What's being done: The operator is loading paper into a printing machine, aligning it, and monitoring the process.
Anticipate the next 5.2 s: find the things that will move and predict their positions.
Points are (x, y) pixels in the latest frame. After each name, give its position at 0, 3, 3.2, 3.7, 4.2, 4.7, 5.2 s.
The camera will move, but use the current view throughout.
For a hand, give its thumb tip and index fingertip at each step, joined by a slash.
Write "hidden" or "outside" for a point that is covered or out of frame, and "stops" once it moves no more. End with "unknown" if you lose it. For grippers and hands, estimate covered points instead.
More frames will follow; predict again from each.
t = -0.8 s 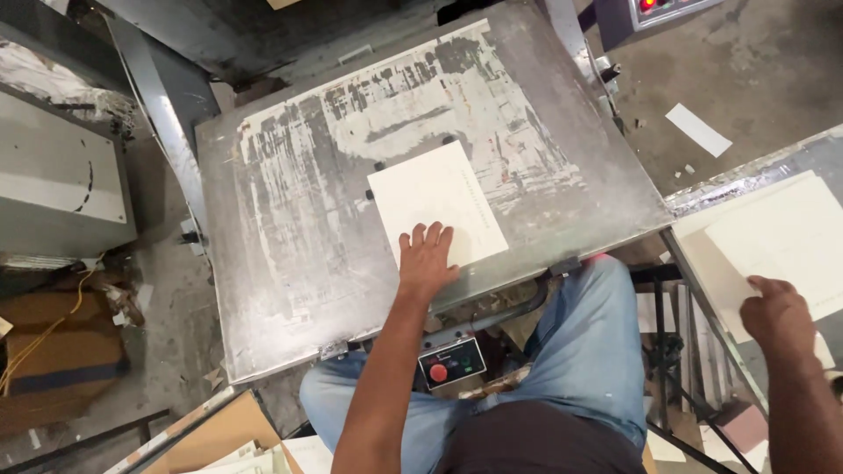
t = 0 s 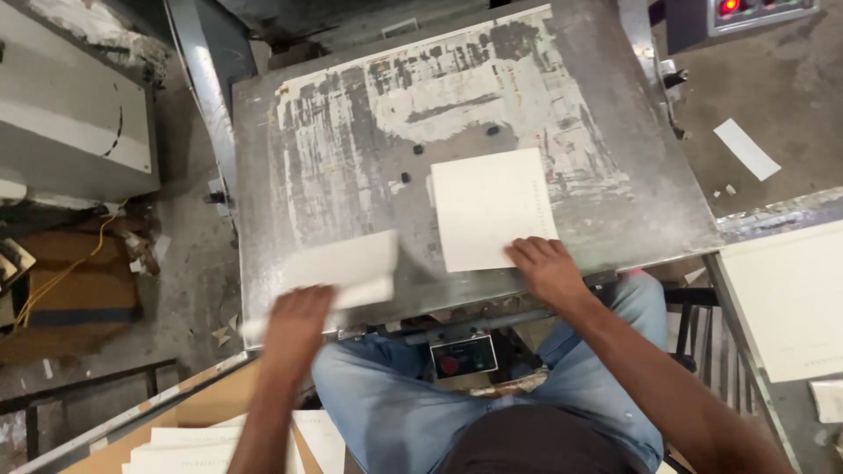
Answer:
cream paper sheet: (493, 209) hidden hidden (475, 182) (467, 191) (270, 324) outside
cream paper sheet: (793, 303) (820, 272) (821, 276) (812, 262) (641, 164) (480, 193) (492, 192)
left hand: (310, 322)/(331, 288) (355, 345)/(353, 328) (349, 354)/(345, 336) (481, 251)/(469, 211) (458, 236)/(470, 218) (233, 368)/(239, 339) outside
right hand: (529, 270)/(510, 246) (743, 317)/(762, 293) (750, 327)/(766, 302) (791, 300)/(789, 281) (670, 245)/(664, 214) (519, 249)/(498, 229) (525, 249)/(508, 224)

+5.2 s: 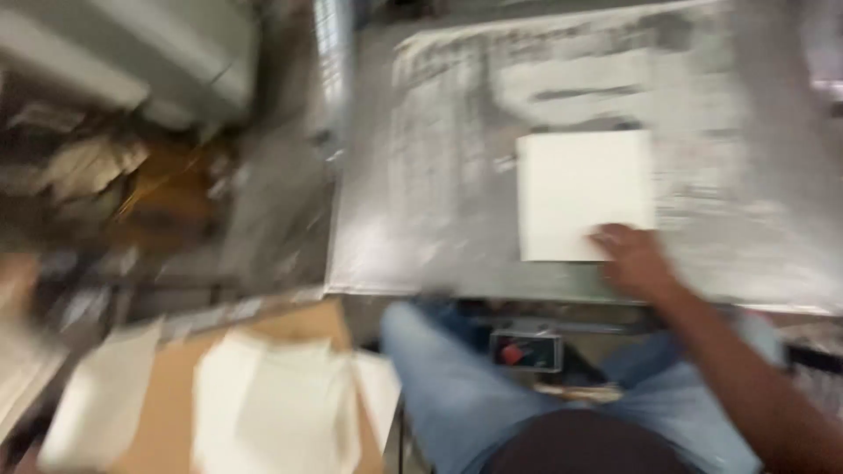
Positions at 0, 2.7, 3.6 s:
cream paper sheet: (585, 195) (583, 61) (549, 196)
right hand: (601, 263)/(592, 232) (822, 444)/(841, 431) (842, 368)/(837, 350)

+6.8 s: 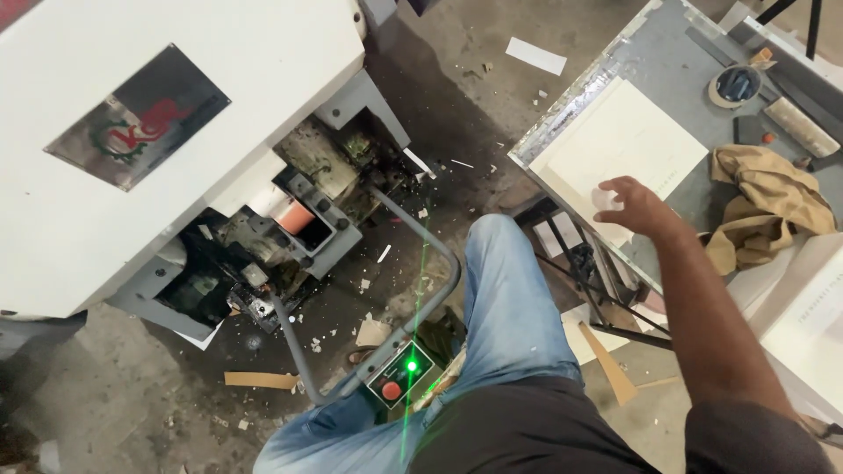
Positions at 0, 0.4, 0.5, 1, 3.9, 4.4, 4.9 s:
cream paper sheet: hidden hidden (172, 112) (312, 231) hidden hidden hidden
right hand: (596, 219)/(602, 188) (601, 219)/(600, 193) (607, 206)/(602, 185) (632, 182)/(624, 174) (257, 224)/(230, 192) (546, 190)/(551, 152) (554, 185)/(554, 159)

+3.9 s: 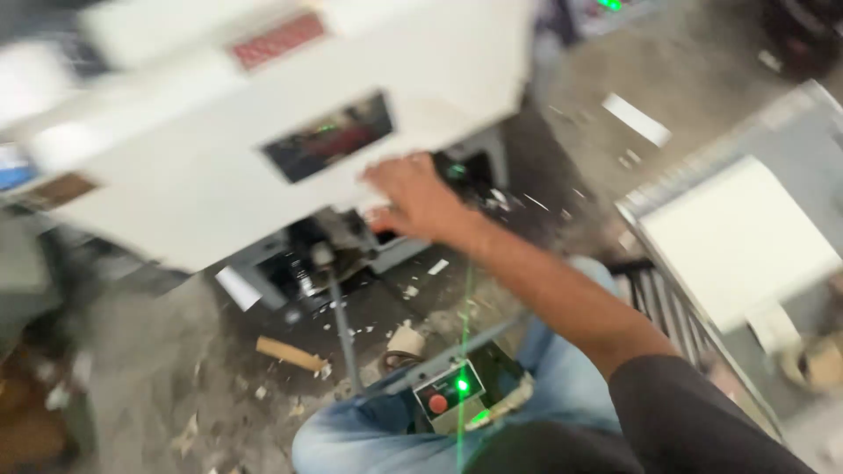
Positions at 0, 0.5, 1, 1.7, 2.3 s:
cream paper sheet: (738, 240) (738, 240) (738, 240) (738, 240) (762, 220)
right hand: (374, 210)/(362, 175) (629, 249)/(643, 213) (636, 246)/(642, 221) (642, 234)/(648, 202) (651, 249)/(648, 214)

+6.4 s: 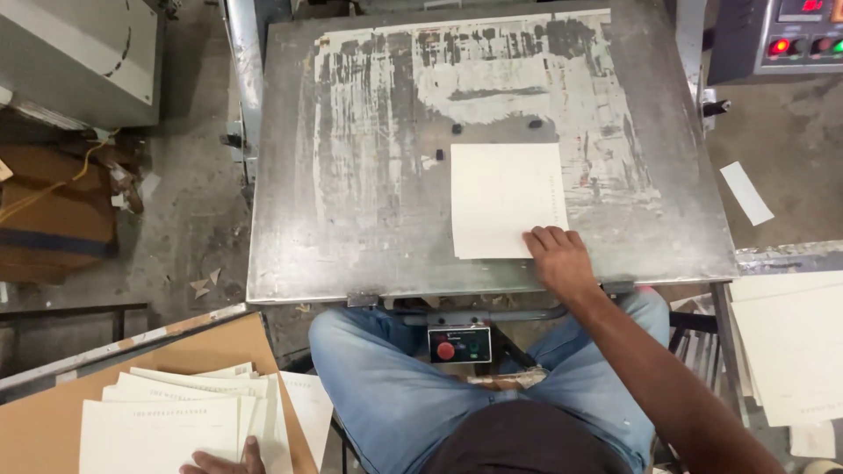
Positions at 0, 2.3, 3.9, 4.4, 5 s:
cream paper sheet: (507, 200) (512, 152) hidden (529, 180) (504, 189)
right hand: (544, 250)/(529, 232) (496, 189)/(516, 153) (744, 362)/(789, 351) (746, 324)/(761, 296) (730, 320)/(746, 299)

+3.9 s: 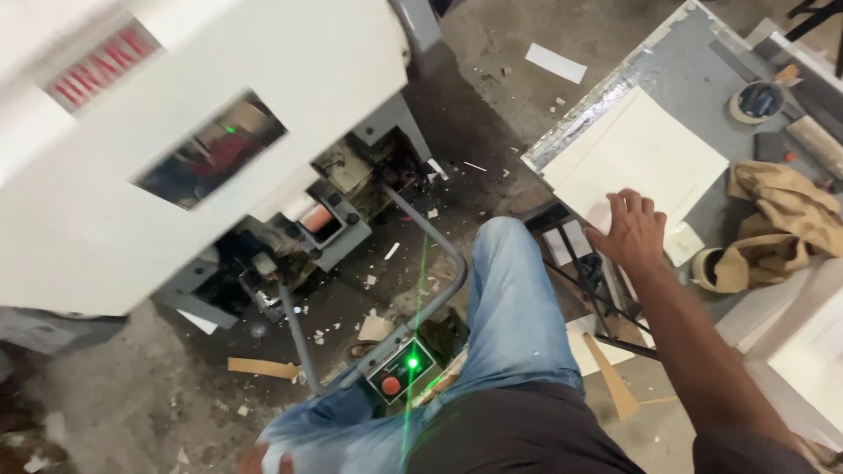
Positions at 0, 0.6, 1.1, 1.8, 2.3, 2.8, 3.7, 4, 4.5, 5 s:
cream paper sheet: (641, 171) (641, 171) (641, 171) (641, 171) (637, 164) (611, 128) (634, 205) (626, 211) (594, 207) (476, 80)
left hand: (297, 445)/(275, 434) (345, 299)/(309, 272) (342, 304)/(326, 267) unknown
right hand: (589, 236)/(611, 202) (574, 202)/(569, 171) (559, 210)/(559, 183) (563, 204)/(560, 175) (577, 208)/(584, 176) (645, 148)/(643, 143) (703, 224)/(702, 214) (668, 225)/(680, 211) (643, 224)/(643, 214) (548, 184)/(543, 168)

